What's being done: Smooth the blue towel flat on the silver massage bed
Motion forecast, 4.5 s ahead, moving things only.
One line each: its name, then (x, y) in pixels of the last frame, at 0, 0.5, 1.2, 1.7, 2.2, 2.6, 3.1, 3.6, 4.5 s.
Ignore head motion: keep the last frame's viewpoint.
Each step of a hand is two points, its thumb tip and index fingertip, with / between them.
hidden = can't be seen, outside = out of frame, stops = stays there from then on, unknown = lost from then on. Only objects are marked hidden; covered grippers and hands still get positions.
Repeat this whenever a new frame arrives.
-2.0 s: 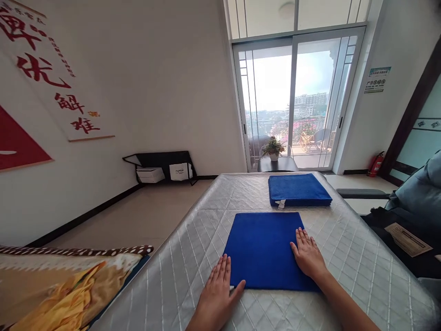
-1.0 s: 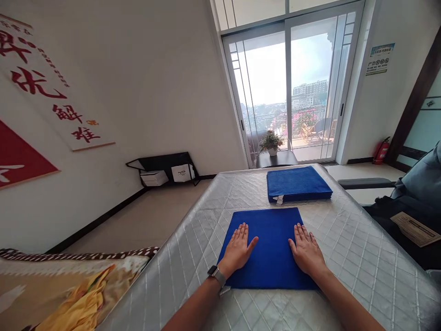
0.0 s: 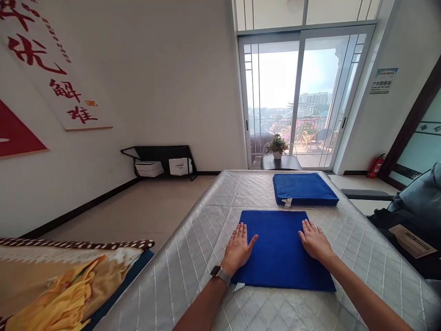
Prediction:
left hand: (257, 238)/(246, 226) (257, 237)/(246, 225) (275, 234)/(269, 223) (305, 223)/(297, 214) (261, 218)/(253, 211) (260, 217)/(251, 210) (258, 217)/(249, 210) (257, 217)/(248, 211) (277, 220)/(269, 212)
right hand: (300, 233)/(303, 223) (296, 221)/(299, 212) (301, 221)/(303, 212) (302, 223)/(302, 212) unknown

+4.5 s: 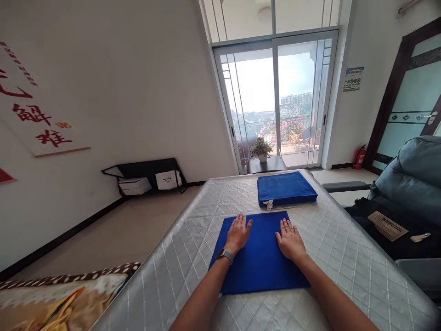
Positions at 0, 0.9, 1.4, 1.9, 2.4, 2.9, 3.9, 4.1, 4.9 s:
left hand: (252, 223)/(246, 216) (249, 234)/(241, 225) (235, 234)/(227, 226) (233, 235)/(225, 226) (232, 235)/(225, 226) (235, 234)/(227, 224) (238, 254)/(232, 239) (231, 256)/(225, 241) (228, 257)/(221, 243)

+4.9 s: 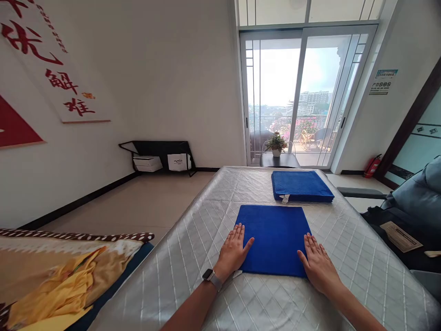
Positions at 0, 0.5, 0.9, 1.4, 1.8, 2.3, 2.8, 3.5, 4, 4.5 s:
left hand: (253, 241)/(244, 227) (257, 240)/(249, 225) (316, 271)/(312, 248) (261, 257)/(255, 237) (255, 259)/(248, 238) (253, 260)/(246, 238) (255, 262)/(247, 238) (295, 249)/(288, 231) (278, 226)/(268, 216) (257, 222)/(246, 213)
right hand: (299, 254)/(304, 237) (302, 258)/(307, 242) (305, 262)/(307, 245) (302, 260)/(307, 243) (301, 260)/(306, 243) (298, 251)/(303, 235) (295, 231)/(300, 220) stops

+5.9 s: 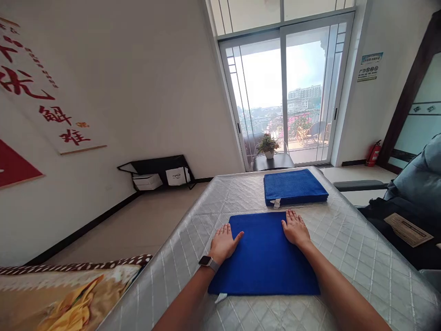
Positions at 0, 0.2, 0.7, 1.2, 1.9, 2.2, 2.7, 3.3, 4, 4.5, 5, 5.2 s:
left hand: (243, 233)/(232, 224) (267, 226)/(260, 216) (274, 223)/(269, 214) (242, 224)/(236, 216) (241, 224)/(234, 217) (241, 224)/(236, 216) (260, 223)/(257, 214) (274, 230)/(268, 220) (243, 230)/(236, 221) stops

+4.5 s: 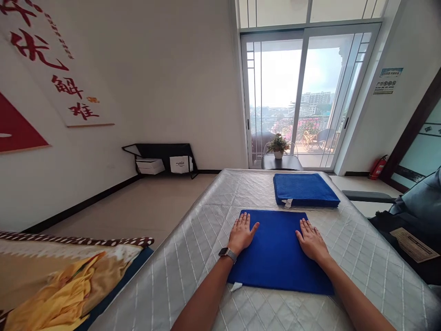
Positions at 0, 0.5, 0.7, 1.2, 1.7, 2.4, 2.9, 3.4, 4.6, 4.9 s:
left hand: (258, 225)/(249, 215) (257, 225)/(249, 215) (258, 225)/(249, 215) (260, 225)/(251, 215) (282, 220)/(275, 213) (271, 219)/(264, 212) (262, 219)/(254, 211) (262, 219)/(254, 212) (298, 236)/(293, 223) (263, 230)/(256, 219)

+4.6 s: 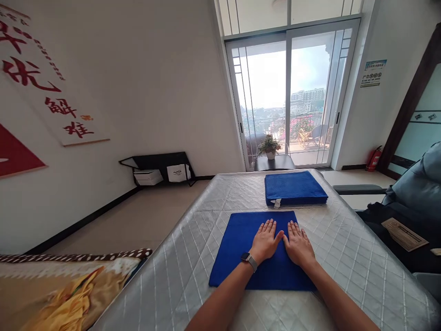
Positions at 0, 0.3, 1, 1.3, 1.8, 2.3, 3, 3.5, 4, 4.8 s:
left hand: (281, 235)/(277, 223) (247, 231)/(242, 221) (239, 233)/(232, 224) (239, 233)/(231, 224) (244, 233)/(235, 223) (285, 260)/(280, 239) (233, 261)/(227, 243) (231, 262)/(228, 243) (286, 304)/(286, 270) (237, 304)/(231, 273)

